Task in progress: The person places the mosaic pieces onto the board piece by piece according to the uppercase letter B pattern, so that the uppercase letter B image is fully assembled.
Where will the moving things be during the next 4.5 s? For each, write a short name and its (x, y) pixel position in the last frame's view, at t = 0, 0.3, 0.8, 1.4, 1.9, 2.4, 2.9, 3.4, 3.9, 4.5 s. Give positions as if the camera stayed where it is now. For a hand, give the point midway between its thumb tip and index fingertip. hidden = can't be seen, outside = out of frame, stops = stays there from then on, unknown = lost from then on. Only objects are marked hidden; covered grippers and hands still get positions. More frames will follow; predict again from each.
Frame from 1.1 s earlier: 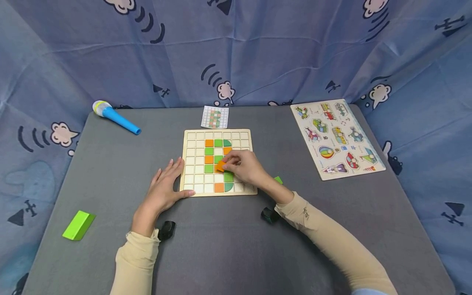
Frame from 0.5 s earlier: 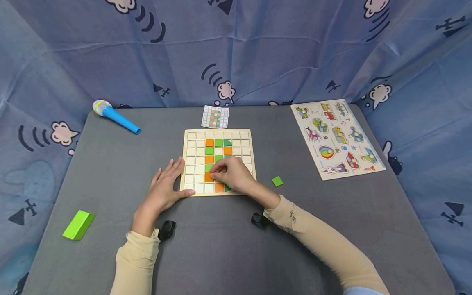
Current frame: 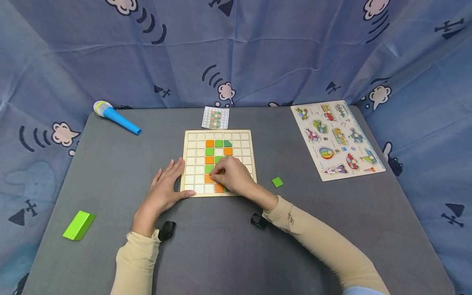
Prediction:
green square tile: (277, 182) (277, 182) (277, 182) (277, 182) (274, 182) (254, 174) (230, 181) (210, 186) stops
right hand: (219, 176) (226, 176) (249, 174) (271, 181) (277, 184) (258, 177) (236, 183) (218, 187) (218, 186) unknown

